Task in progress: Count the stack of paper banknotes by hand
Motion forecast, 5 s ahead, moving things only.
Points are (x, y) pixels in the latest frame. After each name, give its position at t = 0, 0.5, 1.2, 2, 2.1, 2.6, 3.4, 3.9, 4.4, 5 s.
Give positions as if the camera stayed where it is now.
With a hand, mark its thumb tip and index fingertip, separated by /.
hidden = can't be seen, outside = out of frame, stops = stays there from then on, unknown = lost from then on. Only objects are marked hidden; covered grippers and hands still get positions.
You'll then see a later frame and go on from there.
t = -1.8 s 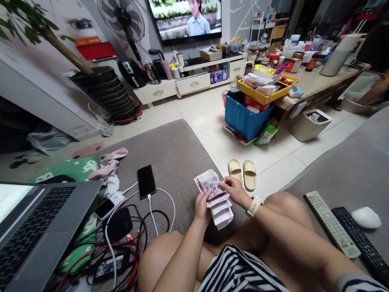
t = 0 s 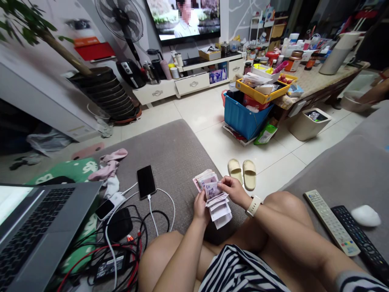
right hand: (219, 185)/(221, 188) (219, 183)/(223, 189) (218, 185)/(223, 187) (220, 182)/(221, 190) (219, 184)/(223, 189) (218, 185)/(223, 187) (218, 186)/(221, 192) (215, 201)/(215, 185) (219, 187)/(225, 190) (219, 184)/(218, 194)

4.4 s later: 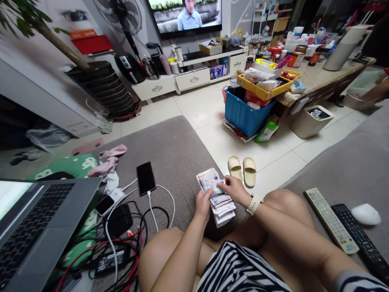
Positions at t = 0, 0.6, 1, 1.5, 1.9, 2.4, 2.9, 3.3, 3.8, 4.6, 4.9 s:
stack of paper banknotes: (217, 197) (215, 196) (214, 194) (218, 190) (215, 199) (226, 270) outside outside outside outside outside
left hand: (214, 188)/(213, 182) (206, 185)/(210, 183) (205, 186)/(209, 182) (215, 190)/(216, 193) (212, 196)/(215, 194) (214, 254)/(216, 239) outside outside outside outside outside
right hand: (219, 184)/(225, 187) (219, 182)/(218, 191) (216, 190)/(220, 185) (219, 190)/(220, 184) (220, 201)/(219, 185) (246, 283)/(242, 275) outside outside unknown

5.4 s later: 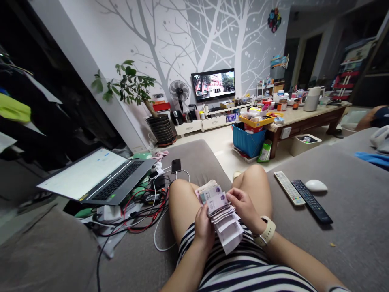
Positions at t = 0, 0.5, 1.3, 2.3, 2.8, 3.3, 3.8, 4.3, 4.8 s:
left hand: (210, 201)/(215, 196) (216, 203)/(217, 195) (210, 201)/(215, 195) (216, 202)/(216, 196) (208, 202)/(213, 199) (212, 202)/(215, 197) (217, 204)/(217, 195) (210, 202)/(214, 197) (210, 202)/(215, 196)

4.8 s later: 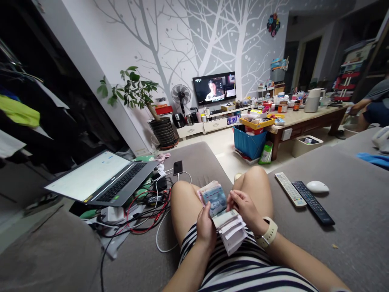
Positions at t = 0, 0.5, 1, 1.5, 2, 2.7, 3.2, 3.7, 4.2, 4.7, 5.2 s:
right hand: (230, 191)/(230, 203) (227, 197)/(233, 198) (227, 196)/(230, 198) (228, 196)/(231, 202) (228, 195)/(231, 203) (227, 197)/(232, 199) (228, 196)/(232, 203) (228, 196)/(232, 203) (225, 200)/(231, 206) (227, 197)/(232, 201) (228, 196)/(232, 203)

